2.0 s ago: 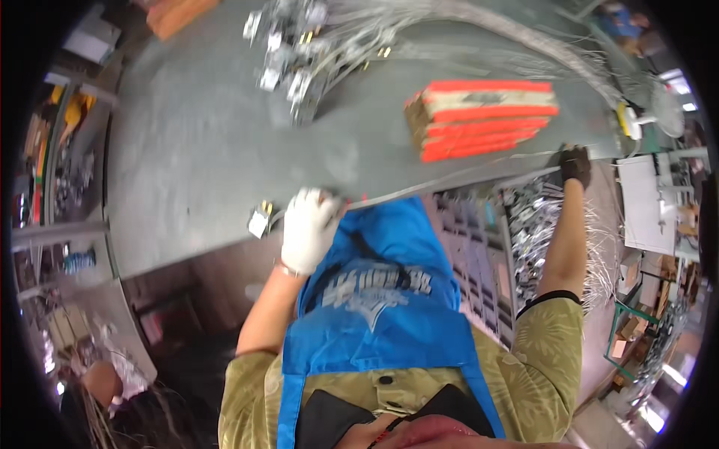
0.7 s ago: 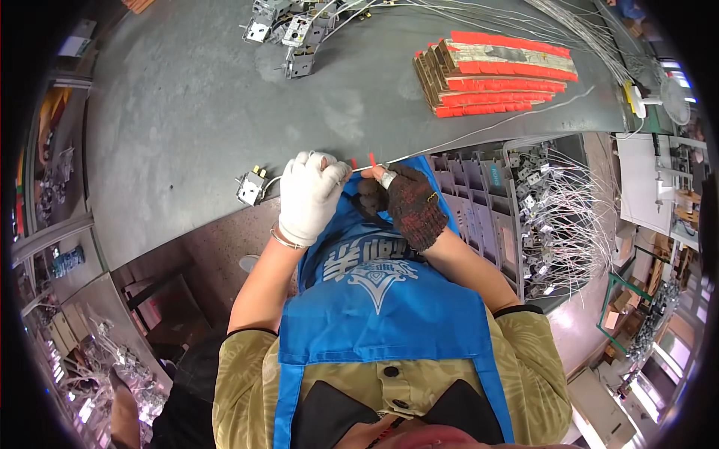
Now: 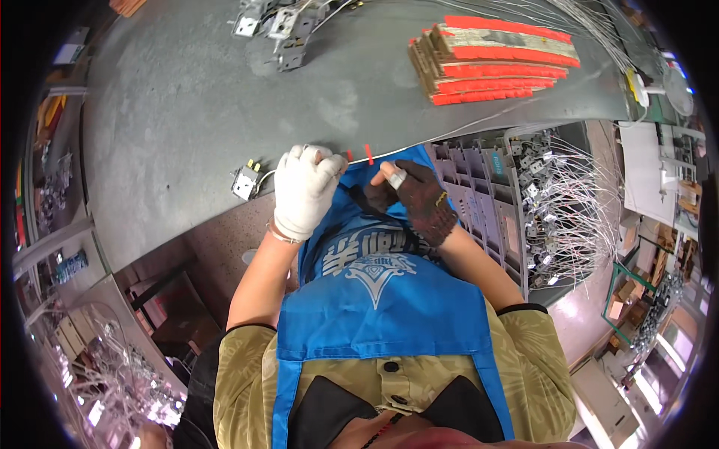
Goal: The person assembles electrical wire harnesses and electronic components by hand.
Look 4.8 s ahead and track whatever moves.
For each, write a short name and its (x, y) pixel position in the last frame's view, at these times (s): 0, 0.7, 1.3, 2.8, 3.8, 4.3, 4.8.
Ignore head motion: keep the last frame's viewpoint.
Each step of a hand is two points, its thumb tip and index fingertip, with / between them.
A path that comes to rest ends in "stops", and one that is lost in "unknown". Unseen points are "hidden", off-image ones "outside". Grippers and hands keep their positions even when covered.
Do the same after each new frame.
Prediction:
metal thermostat with long wire: (246, 181) (245, 186) (246, 187) (243, 186) (246, 178) (253, 166) (251, 167)
small strip of red tape: hidden hidden (514, 91) (357, 165) (540, 131) (574, 124) (577, 125)
left hand: (338, 169)/(340, 164) (319, 170)/(322, 165) (320, 175)/(323, 170) (332, 174)/(342, 164) (337, 179)/(344, 166) (346, 169)/(350, 151) (343, 159)/(351, 149)
right hand: (388, 166)/(375, 180) (522, 86)/(516, 92) (514, 85)/(507, 93) (360, 165)/(350, 173) (546, 146)/(534, 131) (579, 137)/(565, 121) (579, 138)/(567, 121)

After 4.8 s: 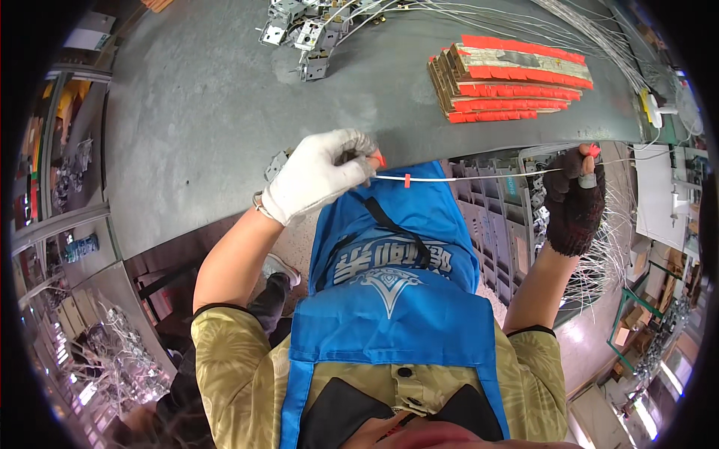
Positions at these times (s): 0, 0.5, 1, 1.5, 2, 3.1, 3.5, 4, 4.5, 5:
metal thermostat with long wire: (276, 166) (274, 169) (428, 181) (440, 161) (450, 154) (446, 161) (303, 155) (459, 169) (541, 243) hidden
small strip of red tape: (593, 150) (595, 145) (595, 141) (670, 174) (685, 194) (671, 178) (689, 192) (670, 194) (621, 211) (579, 250)
left hand: (365, 168)/(374, 159) (370, 177)/(373, 168) (368, 190)/(374, 177) (366, 179)/(380, 167) (364, 171)/(383, 158) (399, 171)/(408, 171) (393, 194)/(413, 192) (384, 188)/(393, 173) (508, 243)/(523, 230) (393, 169)/(404, 152)
right hand: (594, 164)/(583, 146) (594, 159)/(582, 141) (593, 150)/(580, 131) (670, 174)/(663, 202) (682, 202)/(674, 203) (671, 179)/(660, 188) (687, 199)/(678, 190) (671, 195)/(659, 200) (625, 224)/(612, 214) (572, 243)/(575, 242)

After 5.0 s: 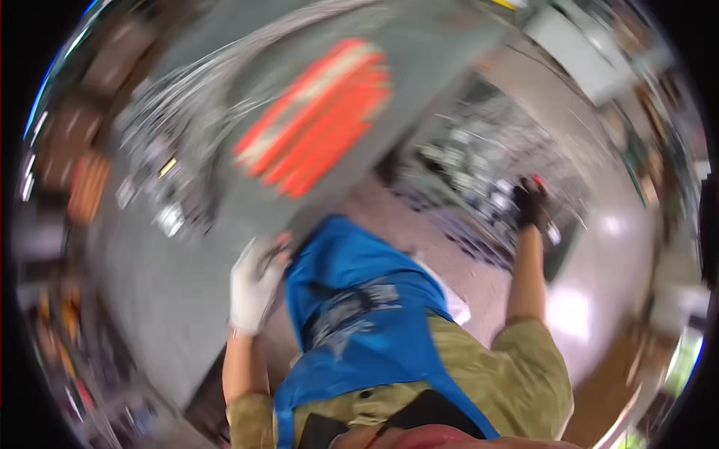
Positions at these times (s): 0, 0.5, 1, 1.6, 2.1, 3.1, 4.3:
metal thermostat with long wire: hidden hidden (143, 234) (124, 340) (171, 296) (207, 288) (222, 310)
small strip of red tape: (537, 180) (479, 115) (284, 183) (98, 232) (437, 44) hidden (352, 207)
left hand: (283, 259)/(282, 242) (196, 132)/(193, 131) (140, 269)/(144, 274) (177, 438)/(166, 441) (266, 285)/(259, 280) (268, 266)/(264, 261) (277, 276)/(273, 274)
right hand: (525, 180)/(529, 176) (479, 122)/(471, 114) (291, 190)/(281, 189) (97, 227)/(98, 240) (455, 53)/(448, 68) (464, 75)/(468, 77) (363, 198)/(356, 202)

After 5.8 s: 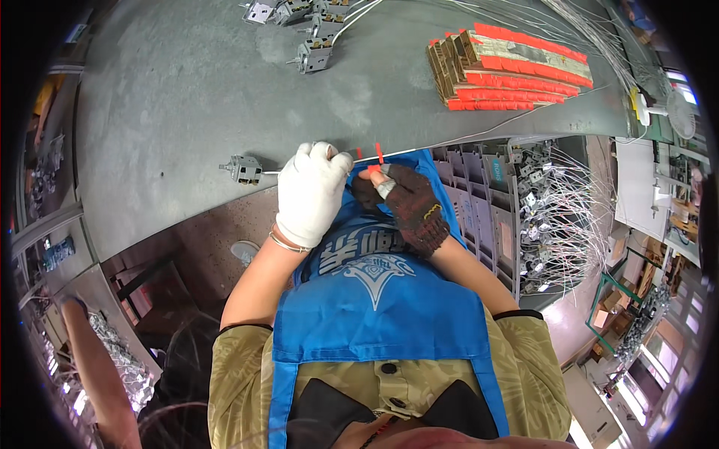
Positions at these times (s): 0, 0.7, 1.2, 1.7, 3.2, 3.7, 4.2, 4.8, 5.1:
metal thermostat with long wire: (244, 169) (245, 168) (241, 165) (240, 161) (438, 117) (506, 158) hidden hidden hidden
small strip of red tape: (373, 169) (366, 161) (493, 139) (609, 156) (655, 194) (591, 176) (587, 184) (584, 189) (584, 167)
left hand: (340, 169)/(344, 164) (339, 172)/(349, 159) (337, 181)/(346, 172) (356, 183)/(359, 179) (332, 155)/(354, 133) (423, 161)/(430, 156) (455, 176)/(468, 172) (373, 2)/outside outside
right hand: (376, 177)/(366, 180) (366, 166)/(355, 172) (508, 161)/(483, 140) (606, 166)/(596, 138) (653, 188)/(644, 197) (588, 193)/(579, 166) (594, 259)/(598, 257) (584, 192)/(579, 183) (579, 176)/(575, 159)

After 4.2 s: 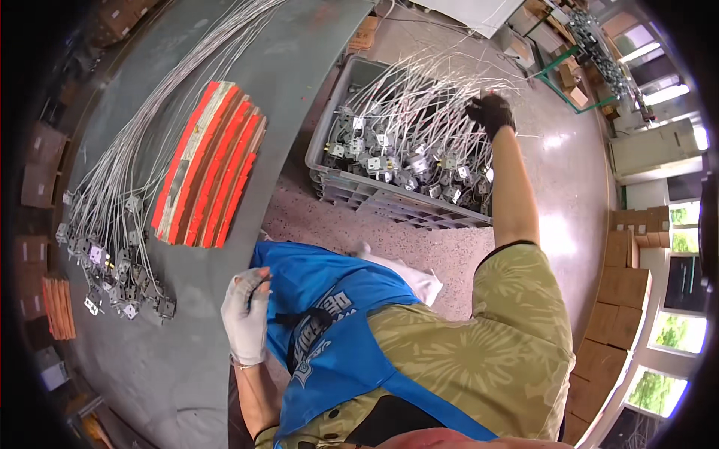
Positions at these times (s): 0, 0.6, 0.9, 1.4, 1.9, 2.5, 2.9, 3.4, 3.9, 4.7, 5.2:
metal thermostat with long wire: hidden hidden hidden (150, 219) (168, 408) outside (165, 397) (170, 409) (188, 392) (198, 373) (225, 376)
small strip of red tape: (348, 119) (387, 95) (323, 120) (237, 285) (252, 206) (277, 126) (294, 84) hidden hidden hidden hidden
left hand: (265, 282)/(265, 270) (143, 257)/(140, 258) (131, 267)/(131, 264) (150, 240)/(150, 235) (194, 441)/(190, 436) outside (240, 334)/(230, 334) (220, 337)/(214, 338) (229, 338)/(225, 338) (237, 332)/(232, 333) (239, 338)/(234, 336)
right hand: (485, 100)/(487, 93) (388, 99)/(381, 98) (328, 133)/(315, 126) (250, 301)/(238, 289) (117, 265)/(123, 278) (34, 271)/(44, 320) (294, 91)/(282, 95) (292, 94)/(300, 79) (317, 58)/(326, 48) (336, 36)/(339, 30) (371, 20)/(366, 18)

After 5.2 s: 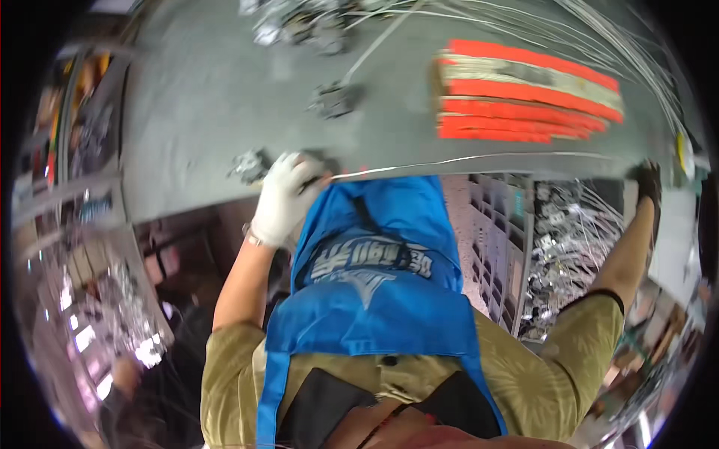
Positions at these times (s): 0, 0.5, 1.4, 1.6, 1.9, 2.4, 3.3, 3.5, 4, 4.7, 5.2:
small strip of red tape: hidden hidden (586, 171) (413, 199) (369, 180) (371, 178) hidden hidden hidden hidden hidden
left hand: (323, 181)/(323, 174) (310, 186)/(310, 181) (324, 186)/(322, 182) (331, 184)/(331, 181) (327, 186)/(329, 184) (327, 189)/(330, 186) (331, 188)/(333, 184) (330, 189)/(332, 185) (329, 189)/(332, 185) (323, 193)/(330, 181) (331, 197)/(344, 189)
right hand: (644, 171)/(644, 165) (626, 152)/(628, 151) (573, 166)/(569, 162) (412, 203)/(408, 212) (369, 185)/(360, 192) (369, 183)/(361, 189) (345, 194)/(340, 196) (341, 194)/(339, 195) (345, 188)/(339, 196) (516, 189)/(494, 156) (633, 201)/(620, 174)

